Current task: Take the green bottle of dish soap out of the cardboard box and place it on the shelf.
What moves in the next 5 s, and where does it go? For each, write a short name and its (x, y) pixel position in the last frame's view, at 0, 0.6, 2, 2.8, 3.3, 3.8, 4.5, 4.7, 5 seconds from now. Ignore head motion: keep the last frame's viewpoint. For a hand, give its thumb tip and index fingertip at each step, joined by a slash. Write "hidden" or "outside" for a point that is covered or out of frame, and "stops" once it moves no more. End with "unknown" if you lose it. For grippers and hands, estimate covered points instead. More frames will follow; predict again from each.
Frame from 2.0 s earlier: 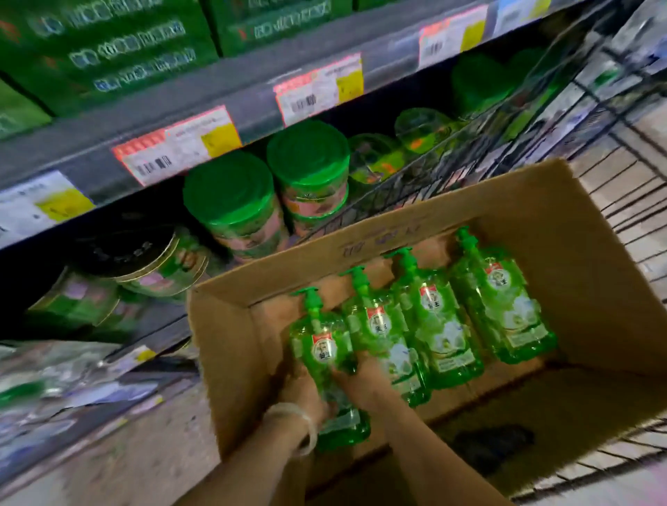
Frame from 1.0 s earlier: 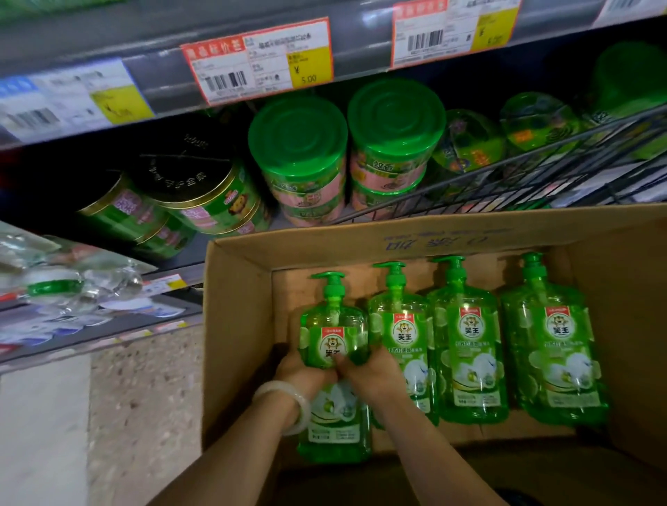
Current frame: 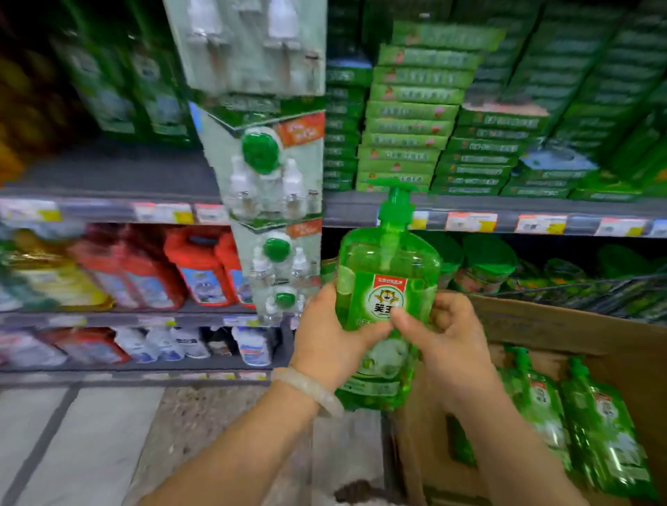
green dish soap pump bottle: (384, 308) outside (79, 95) (88, 91) (73, 79) stops
left hand: (404, 328)/(370, 292) outside (54, 109)/(23, 67) (57, 114)/(31, 80) (69, 168)/(73, 128) (159, 274)/(187, 232) outside/(424, 485) (453, 498)/(472, 450) (476, 430)/(487, 391)
right hand: (390, 314)/(416, 300) outside (48, 102)/(73, 56) (59, 105)/(92, 82) (80, 167)/(89, 125) (198, 297)/(225, 254) outside outside (536, 483)/(563, 441)

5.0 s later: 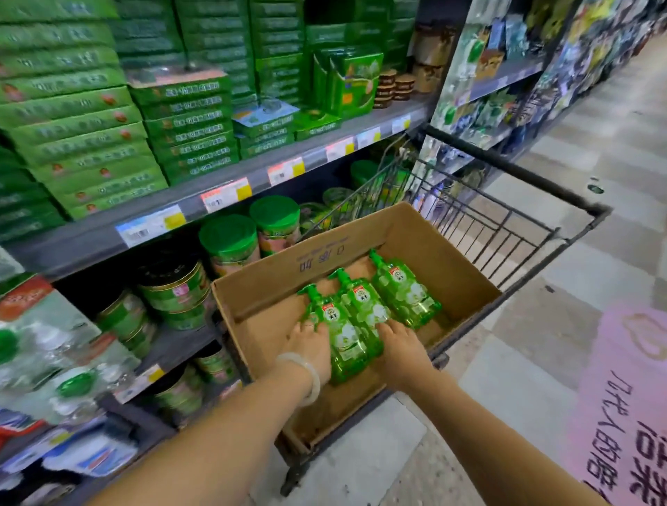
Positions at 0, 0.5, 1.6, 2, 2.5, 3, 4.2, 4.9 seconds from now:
green dish soap pump bottle: (337, 332) (337, 332) (318, 350) (318, 348) (290, 280) outside hidden outside
left hand: (326, 355)/(322, 322) (330, 345)/(310, 328) (332, 349)/(320, 342) (333, 349)/(316, 344) (309, 285)/(277, 282) outside unknown
right hand: (374, 357)/(377, 318) (351, 334)/(352, 312) (312, 339)/(328, 337) (321, 341)/(326, 327) (295, 286)/(305, 268) outside outside outside

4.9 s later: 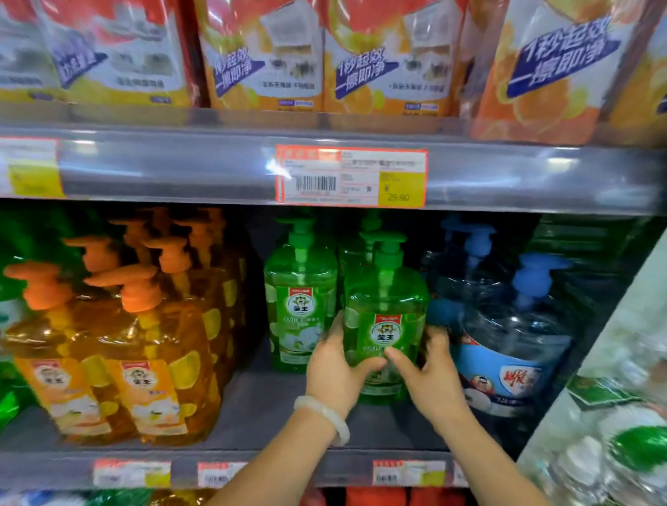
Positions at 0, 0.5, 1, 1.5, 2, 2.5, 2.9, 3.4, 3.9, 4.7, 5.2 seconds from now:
green dish soap pump bottle: (384, 323) (382, 313) (377, 305) (375, 304) stops
left hand: (390, 358)/(349, 312) (372, 346)/(343, 348) (368, 334)/(349, 339) (369, 359)/(356, 341) (433, 437)/(434, 379) outside unknown
right hand: (385, 351)/(411, 326) (383, 345)/(410, 313) (379, 335)/(407, 307) (376, 341)/(412, 310) (434, 448)/(443, 391) outside unknown

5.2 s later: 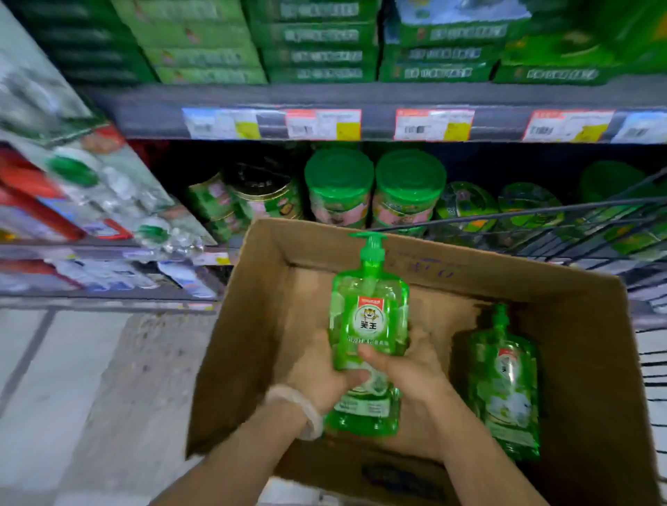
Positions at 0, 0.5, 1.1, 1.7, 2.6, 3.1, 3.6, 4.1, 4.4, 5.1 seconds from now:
green dish soap pump bottle: (367, 339) (89, 263) outside outside outside (8, 46) outside stops
left hand: (370, 371)/(356, 338) outside outside outside outside outside outside outside outside (418, 489)/(495, 416)
right hand: (352, 351)/(372, 333) outside outside outside outside outside outside outside outside outside/(552, 505)

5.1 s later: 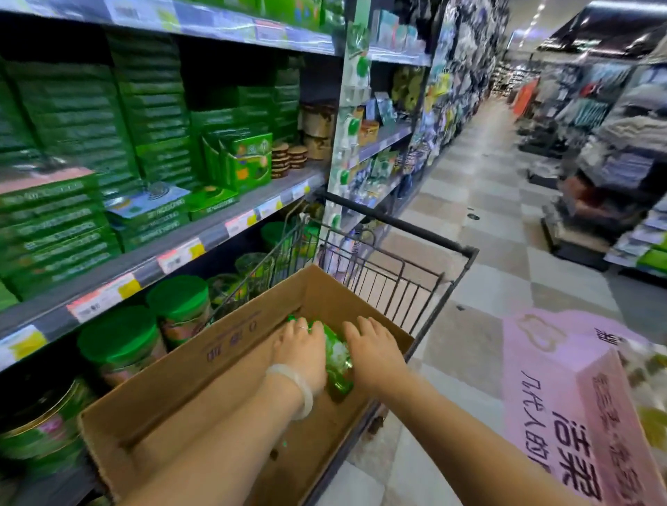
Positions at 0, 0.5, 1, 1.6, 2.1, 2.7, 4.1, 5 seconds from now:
green dish soap pump bottle: (333, 357) (333, 357) (327, 354) (320, 373) (287, 361) outside hidden hidden
left hand: (324, 359)/(317, 315) (311, 338)/(305, 319) (337, 357)/(316, 360) (333, 361)/(316, 363) (308, 359)/(270, 350) outside unknown
right hand: (349, 361)/(345, 317) (334, 338)/(332, 309) (321, 348)/(330, 329) (317, 365)/(310, 352) (297, 362)/(291, 339) outside unknown

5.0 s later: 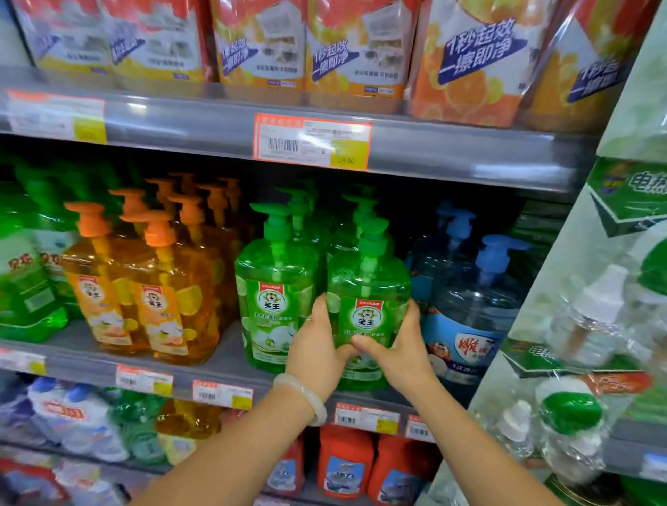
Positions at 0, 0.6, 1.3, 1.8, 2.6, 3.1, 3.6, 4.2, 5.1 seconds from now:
left hand: (359, 344)/(336, 296) (349, 338)/(320, 321) (342, 328)/(316, 312) (353, 309)/(338, 252) (366, 290)/(349, 243) (366, 292)/(348, 247) stops
right hand: (351, 340)/(391, 292) (345, 339)/(391, 293) (342, 340)/(388, 295) (376, 243)/(401, 206) (364, 233)/(355, 210) (361, 233)/(356, 213) (352, 227)/(362, 210) (344, 221)/(366, 211) (352, 221)/(366, 209)

